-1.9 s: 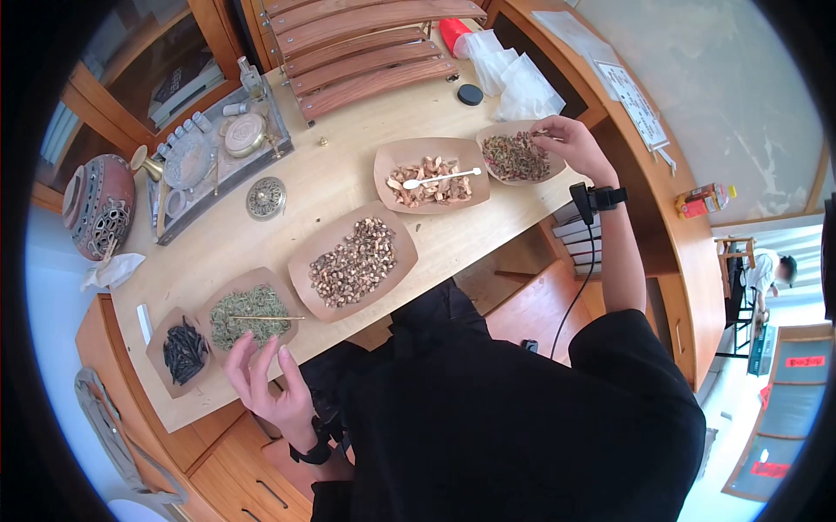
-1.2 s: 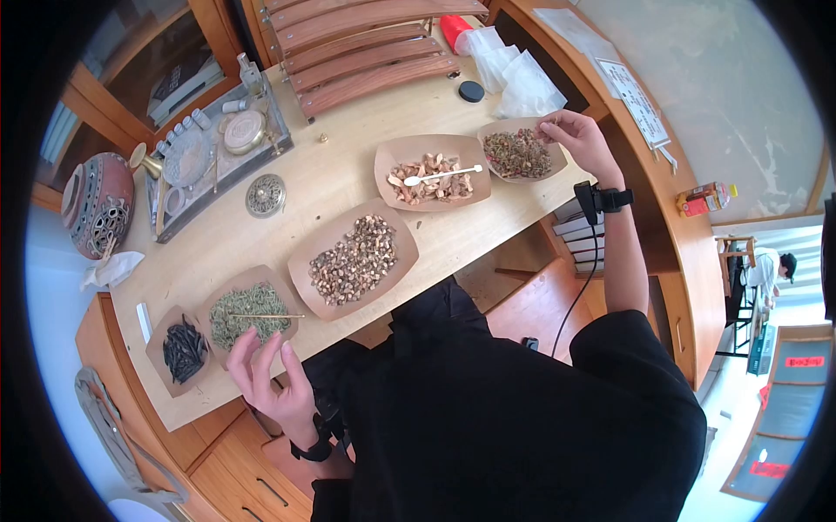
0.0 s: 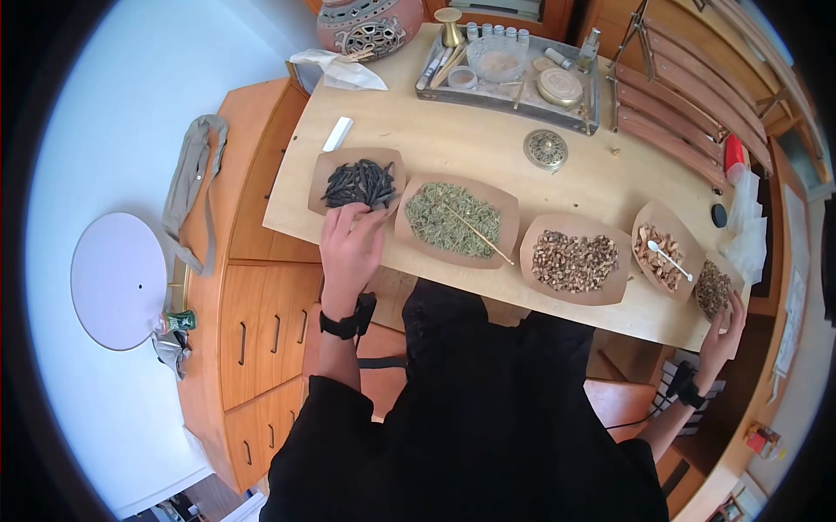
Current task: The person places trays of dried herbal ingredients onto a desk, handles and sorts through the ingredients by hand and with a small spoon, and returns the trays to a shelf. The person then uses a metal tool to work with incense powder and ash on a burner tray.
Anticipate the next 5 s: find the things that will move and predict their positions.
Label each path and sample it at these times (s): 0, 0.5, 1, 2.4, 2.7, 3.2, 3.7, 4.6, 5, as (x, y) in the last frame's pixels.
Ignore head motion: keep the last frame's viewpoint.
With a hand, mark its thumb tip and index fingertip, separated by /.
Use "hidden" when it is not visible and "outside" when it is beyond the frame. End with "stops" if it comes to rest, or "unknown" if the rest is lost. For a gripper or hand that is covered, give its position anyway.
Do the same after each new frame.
thin golden spoon: (478, 234) (478, 234) (478, 234) (448, 233) (489, 251) stops
handful of dried green leaves: (452, 219) (452, 219) (452, 219) (452, 219) (452, 219) (478, 232) (464, 217) stops
left hand: (374, 224)/(381, 212) (365, 234)/(372, 223) (453, 239)/(452, 221) (426, 247)/(441, 239) (475, 249)/(496, 218) (475, 245)/(494, 230) (475, 224)/(489, 207) (464, 206)/(476, 204) (466, 211)/(479, 202)
right hand: (724, 309)/(730, 292) (711, 308)/(716, 297) (670, 322)/(680, 309) (666, 318)/(669, 303) stops

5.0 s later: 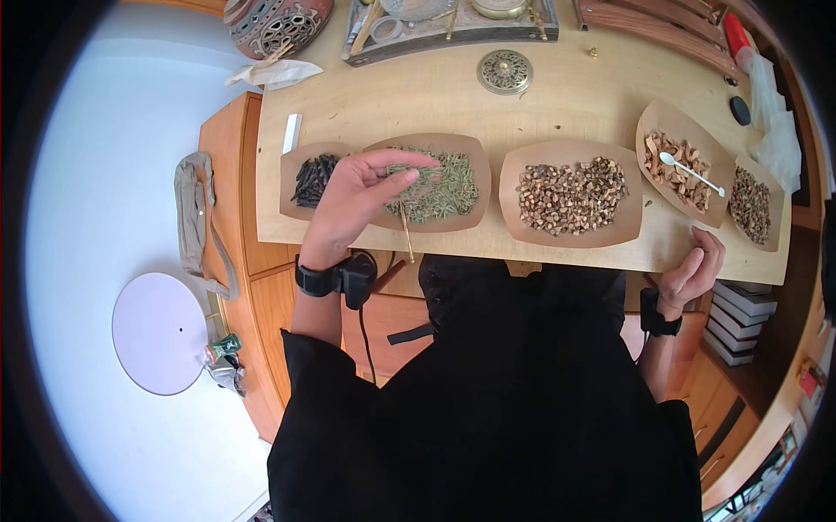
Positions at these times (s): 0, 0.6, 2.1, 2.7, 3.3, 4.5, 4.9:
left hand: (415, 175)/(431, 159) (414, 177)/(422, 164) (427, 201)/(440, 179) (418, 182)/(425, 156) (397, 159)/(424, 148) (321, 130)/(334, 182) (308, 129)/(333, 174)

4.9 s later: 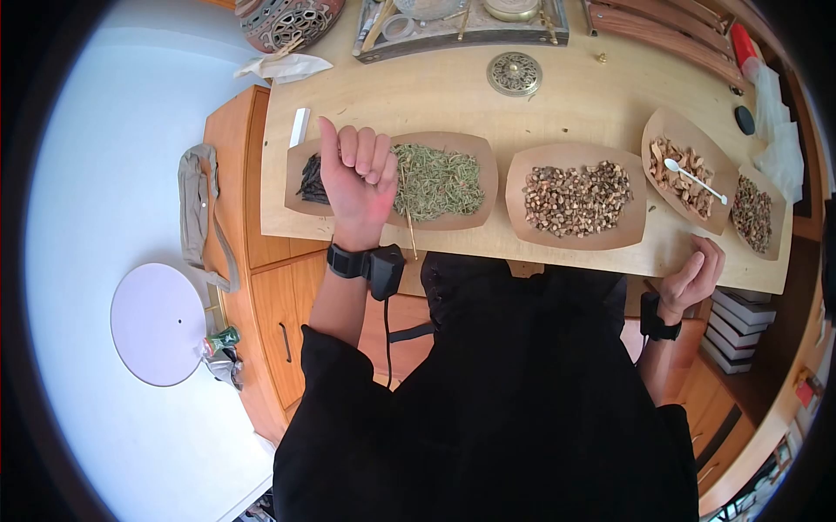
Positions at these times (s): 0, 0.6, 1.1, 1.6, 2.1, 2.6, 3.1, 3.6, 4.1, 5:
handful of dried green leaves: hidden (374, 166) (379, 170) (388, 170) (413, 183) (439, 179) stops
left hand: (318, 122)/(342, 168) (312, 138)/(356, 127) (280, 156)/(369, 89) (275, 160)/(379, 85) (268, 164)/(387, 85) (300, 167)/(414, 90) (463, 189)/(481, 149) (448, 199)/(446, 180) (516, 253)/(529, 237) (514, 254)/(522, 248)
right hand: (699, 252)/(696, 236) (699, 251)/(696, 236) (700, 251)/(696, 236) (699, 252)/(695, 235) (699, 251)/(696, 235) (699, 251)/(695, 235) (699, 252)/(694, 235) (699, 251)/(695, 237) (609, 226)/(634, 188) (563, 187)/(563, 171)

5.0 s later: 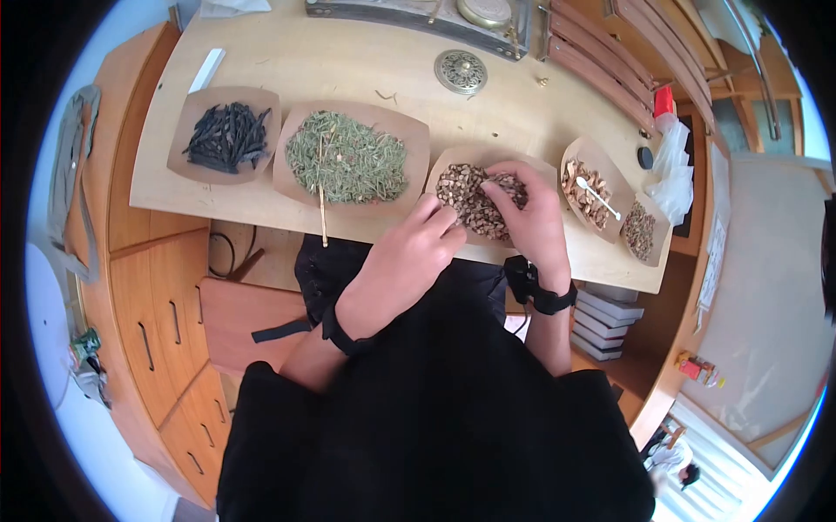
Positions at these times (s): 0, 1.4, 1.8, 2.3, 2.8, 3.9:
handful of chopped brown root pieces: (494, 196) (581, 219) (584, 215) (552, 204) (542, 205) (508, 222)
left hand: (437, 247)/(449, 241) (431, 246)/(446, 239) (470, 252)/(483, 222) (472, 143)/(532, 152) (464, 140)/(537, 157) (442, 160)/(529, 147)
right hand: (490, 186)/(493, 171) (625, 179)/(600, 219) (622, 181)/(600, 214) (584, 161)/(555, 206) (584, 160)/(554, 201) (571, 207)/(532, 201)

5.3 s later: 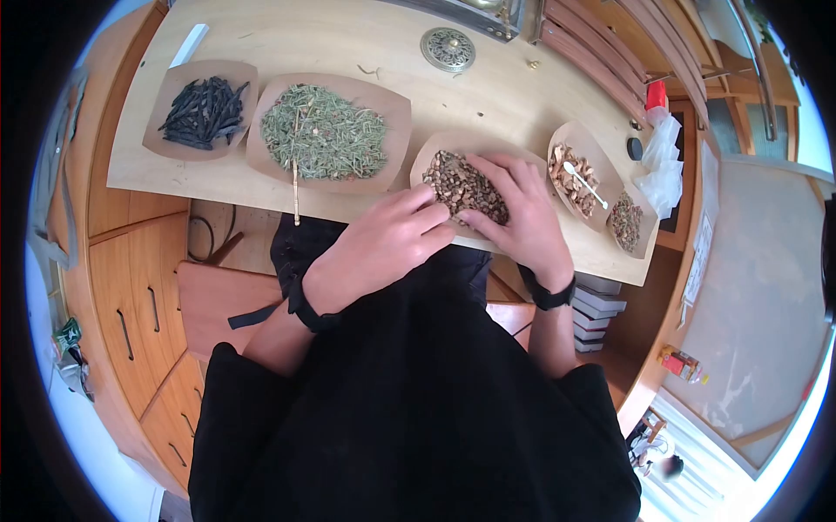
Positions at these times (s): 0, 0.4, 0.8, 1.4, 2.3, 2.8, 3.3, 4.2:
handful of chopped brown root pieces: (470, 188) (464, 193) (472, 194) (540, 187) (553, 189) (494, 195) (500, 197) (495, 188)
left hand: (426, 242)/(443, 234) (426, 238)/(438, 230) (424, 245)/(437, 234) (419, 241)/(437, 232) (420, 240)/(438, 231) (418, 239)/(439, 230) (471, 224)/(486, 191) (479, 187)/(489, 168)
right hand: (464, 213)/(474, 167) (450, 213)/(456, 182) (456, 205)/(471, 185) (548, 140)/(532, 179) (582, 162)/(564, 180) (524, 168)/(510, 182) (514, 219)/(520, 178) (500, 200)/(499, 176)

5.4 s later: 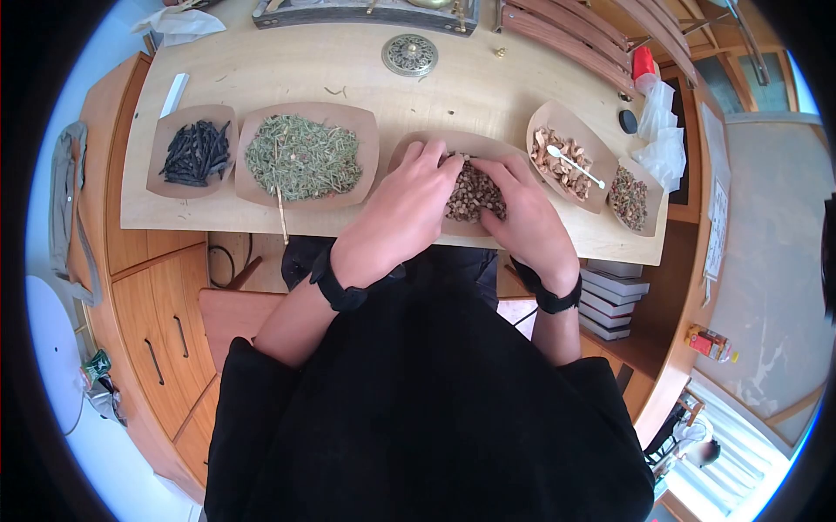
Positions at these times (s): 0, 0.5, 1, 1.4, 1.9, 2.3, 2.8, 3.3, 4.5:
handful of chopped brown root pieces: (473, 191) (468, 186) (477, 182) (469, 194) (471, 190) (469, 185) (486, 173) (474, 186) (474, 181)
left hand: (438, 203)/(456, 157) (444, 187)/(466, 162) (451, 175)/(473, 146) (458, 199)/(477, 158) (443, 202)/(460, 157) (449, 192)/(458, 163) (468, 166)/(484, 142) (452, 171)/(475, 147) (459, 184)/(469, 167)
right hand: (485, 213)/(477, 164) (476, 203)/(475, 172) (502, 186)/(489, 163) (510, 192)/(489, 172) (468, 214)/(473, 161) (475, 201)/(478, 166) (511, 176)/(507, 146) (512, 185)/(495, 155) (488, 191)/(482, 164)

